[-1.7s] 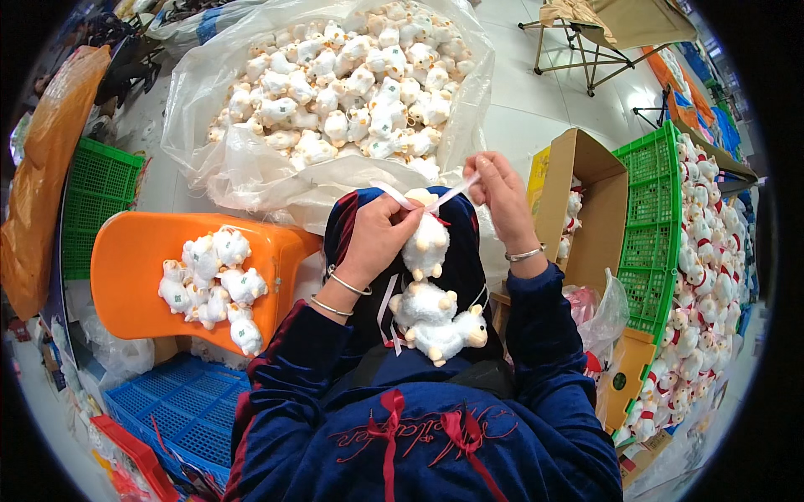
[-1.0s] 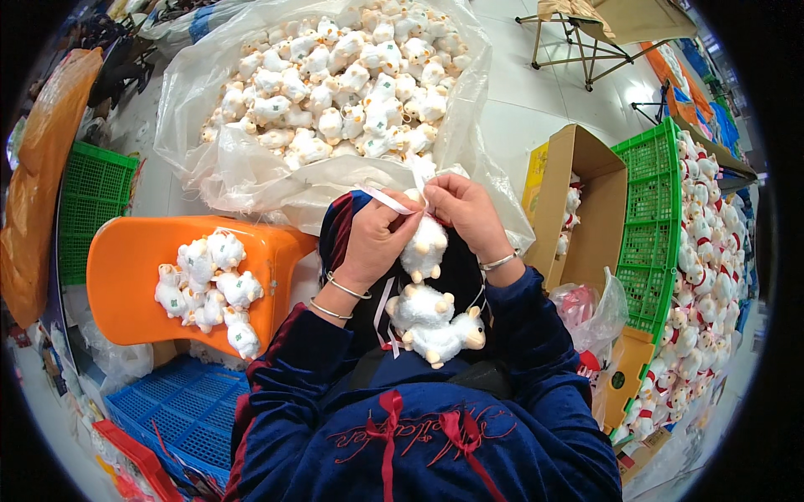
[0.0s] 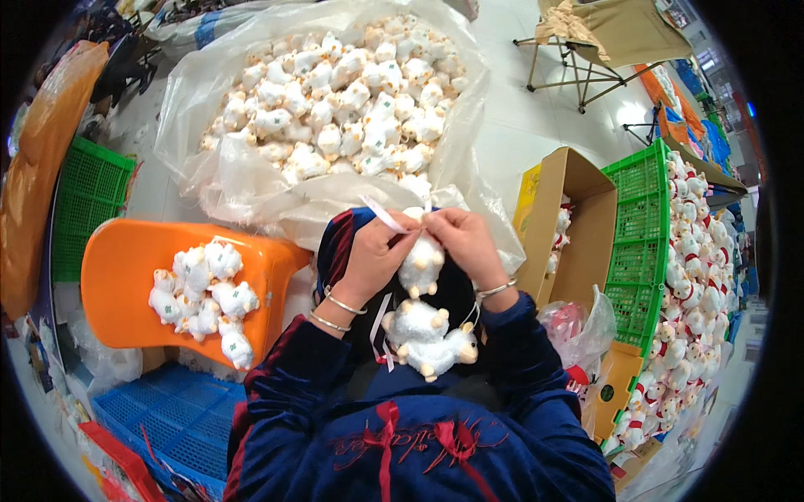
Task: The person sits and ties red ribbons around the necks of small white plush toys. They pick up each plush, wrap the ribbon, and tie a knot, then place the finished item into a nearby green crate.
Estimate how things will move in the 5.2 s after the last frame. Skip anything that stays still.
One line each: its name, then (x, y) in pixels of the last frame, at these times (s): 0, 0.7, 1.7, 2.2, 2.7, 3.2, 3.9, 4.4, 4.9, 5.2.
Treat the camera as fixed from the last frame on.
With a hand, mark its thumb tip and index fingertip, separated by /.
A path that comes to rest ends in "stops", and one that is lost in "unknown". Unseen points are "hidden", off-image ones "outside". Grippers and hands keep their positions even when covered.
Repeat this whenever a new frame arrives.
white plush alpaca: (421, 257) (409, 258) (409, 258) (411, 258) (411, 258) (410, 256) (406, 264) stops
red bib with pink ribbon ties: (421, 226) (402, 228) (407, 234) (410, 235) (410, 235) (408, 234) (392, 233) (394, 243) stops
left hand: (416, 235)/(416, 229) (406, 229)/(402, 226) (403, 238)/(403, 235) (405, 238)/(404, 235) (406, 238)/(403, 234) (397, 238)/(395, 237) (400, 237)/(405, 232) (391, 229)/(399, 251) unknown
right hand: (426, 217)/(423, 229) (407, 239)/(418, 234) (420, 238)/(432, 235) (418, 238)/(418, 234) (416, 219)/(420, 232) (414, 204)/(418, 217) (398, 236)/(405, 232) (403, 244)/(408, 240) (398, 241)/(404, 236) (396, 241)/(402, 236)

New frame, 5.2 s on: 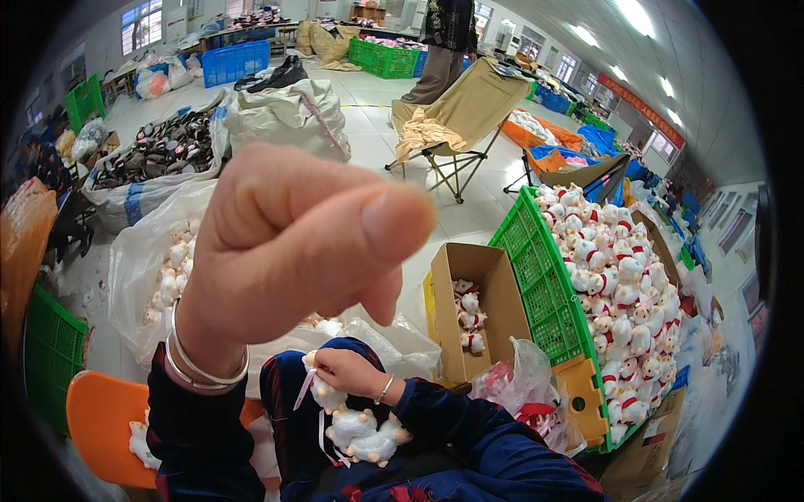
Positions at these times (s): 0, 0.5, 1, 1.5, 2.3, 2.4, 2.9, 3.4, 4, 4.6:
white plush alpaca: (325, 387) (326, 388) (324, 388) (326, 388) (338, 378) (340, 378) (340, 379) (340, 376) (332, 384) (332, 381)
red bib with pink ribbon ties: (312, 374) (311, 375) (312, 369) (315, 372) (338, 358) (339, 358) (338, 358) (338, 354) (325, 365) (328, 361)
left hand: (383, 158)/(363, 313) (354, 319)/(349, 313) (311, 370)/(307, 369) (314, 369)/(315, 375) (333, 361)/(333, 363) (334, 361)/(333, 362) (337, 362)/(335, 358) (337, 361)/(335, 354) (325, 368)/(325, 365) (326, 370)/(326, 368)
right hand: (315, 371)/(319, 367) (313, 370)/(317, 366) (313, 372)/(316, 369) (318, 369)/(323, 366) (336, 360)/(341, 361) (337, 359)/(344, 362) (340, 352)/(343, 360) (338, 352)/(342, 358) (324, 359)/(333, 361) (330, 362)/(339, 363)

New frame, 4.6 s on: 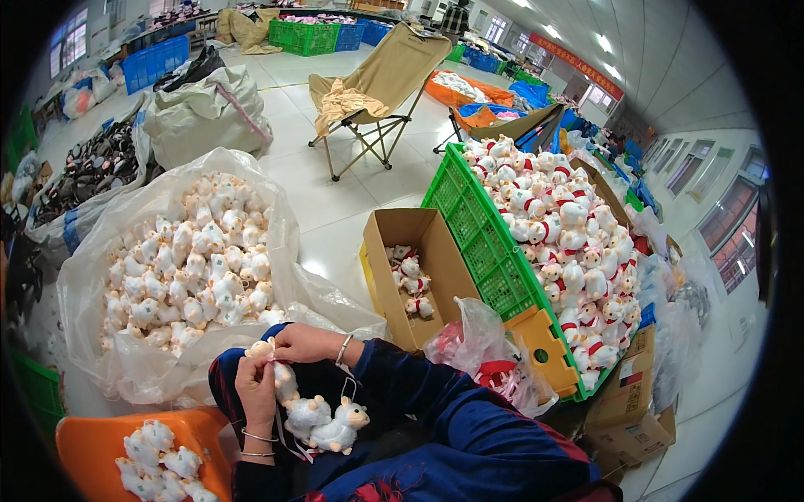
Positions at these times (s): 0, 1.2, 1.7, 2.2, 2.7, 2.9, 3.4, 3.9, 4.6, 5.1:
red bib with pink ribbon ties: (270, 354) (284, 361) stops
left hand: (270, 363)/(270, 362) (280, 366)/(279, 366) (280, 363)/(281, 362) (282, 360)/(282, 358) (284, 360)/(284, 358) (287, 360)/(286, 358) (287, 359)/(285, 361) (279, 355)/(283, 356) stops
right hand: (273, 354)/(283, 354) (299, 323)/(300, 335) (294, 357)/(296, 362) (283, 350)/(286, 349) (284, 349)/(286, 347) (282, 347)/(287, 347) (276, 345)/(283, 344) (280, 353)/(279, 352) (282, 357)/(285, 353) (286, 360)/(290, 354)

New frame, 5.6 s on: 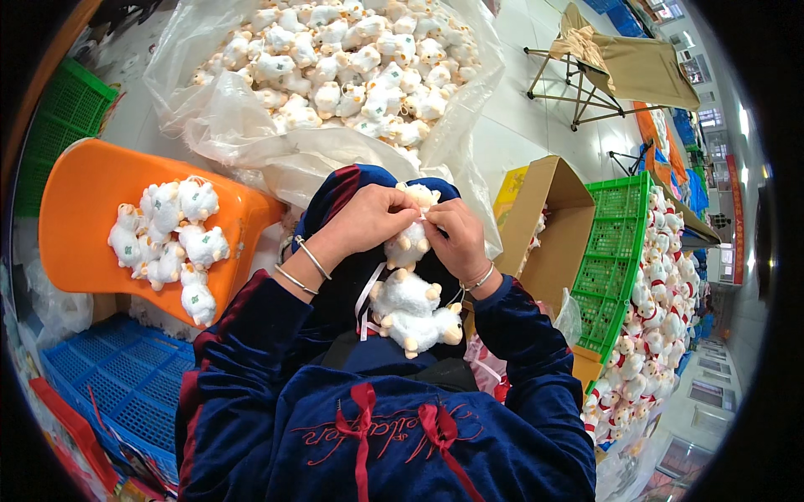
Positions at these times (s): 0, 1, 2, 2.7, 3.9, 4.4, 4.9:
white plush alpaca: (410, 231) (410, 232) (411, 228) (411, 229) (411, 231) (429, 235) (423, 231)
red bib with pink ribbon ties: (421, 217) (418, 216) (417, 215) (419, 216) (422, 222) (436, 224) (429, 227)
left hand: (416, 218)/(415, 221) (411, 215)/(408, 211) (399, 216)/(392, 213) (411, 204)/(394, 218) (414, 213)/(402, 221) (433, 224)/(415, 231) (418, 217)/(406, 224)
right hand: (424, 222)/(430, 218) (420, 221)/(426, 215) (437, 221)/(443, 216) (437, 236)/(440, 232) (430, 218)/(428, 225) (441, 217)/(441, 230) (440, 217)/(436, 230)

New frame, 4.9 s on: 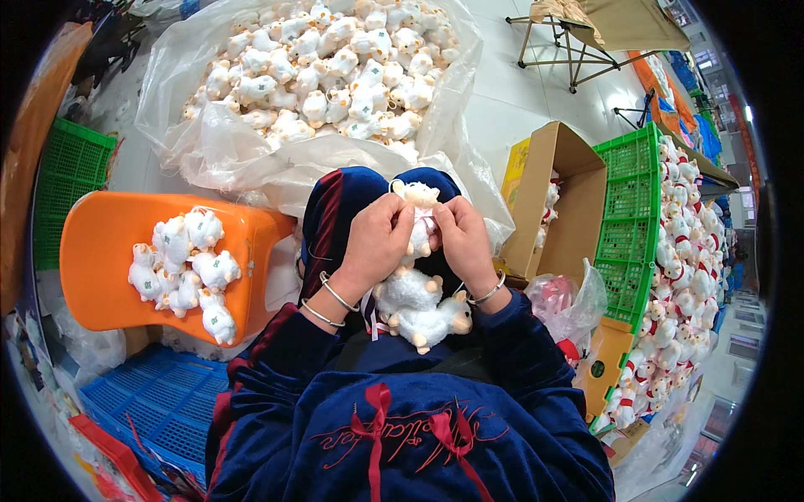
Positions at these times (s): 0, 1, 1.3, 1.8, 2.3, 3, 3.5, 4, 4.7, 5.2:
white plush alpaca: (420, 223) (404, 223) (404, 223) (405, 224) (406, 223) (405, 225) (403, 227) (416, 226) (462, 223) (578, 207)
red bib with pink ribbon ties: (425, 218) (406, 216) (408, 217) (408, 218) (411, 217) (413, 217) (406, 224) (423, 225) (459, 230) (577, 208)
left hand: (411, 210)/(402, 219) (393, 221)/(387, 224) (395, 224)/(388, 226) (392, 218)/(388, 224) (400, 224)/(394, 225) (403, 210)/(390, 215) (392, 222)/(384, 227) (413, 221)/(388, 219) (417, 240)/(414, 213) (338, 239)/(344, 236)
right hand: (434, 206)/(433, 220) (417, 209)/(415, 219) (418, 209)/(414, 220) (420, 209)/(417, 221) (426, 209)/(424, 221) (420, 209)/(421, 223) (419, 215)/(422, 226) (408, 246)/(424, 228) (459, 235)/(485, 215) (493, 264)/(495, 256)

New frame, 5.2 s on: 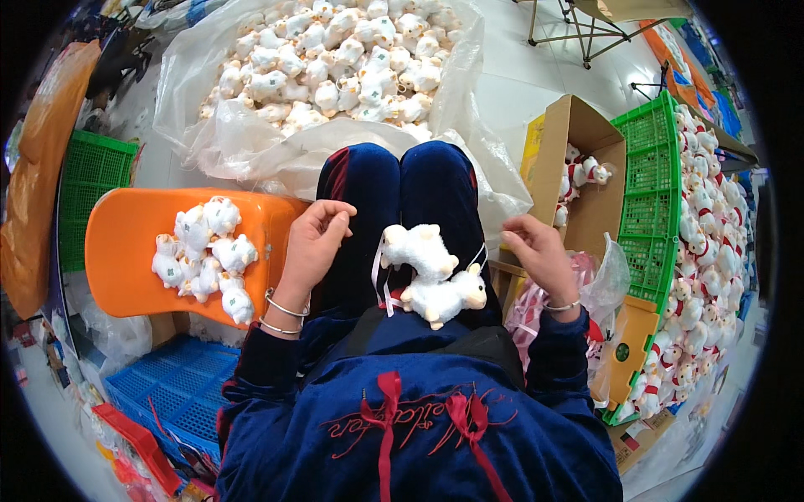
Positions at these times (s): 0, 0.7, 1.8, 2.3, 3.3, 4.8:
white plush alpaca: (418, 250) (430, 236) (482, 191) (425, 209) (412, 222) (347, 214)
red bib with pink ribbon ties: hidden hidden (373, 264) (322, 135) (392, 196) (374, 192)
left hand: (347, 216)/(352, 212) (364, 238)/(355, 232) (357, 253)/(357, 240) (327, 164)/(320, 159) (387, 239)/(385, 216) (349, 234)/(353, 198)
right hand: (506, 237)/(508, 229) (431, 245)/(440, 217) (479, 197)/(494, 160) (430, 228)/(445, 180) (392, 241)/(405, 203) (369, 202)/(366, 186)

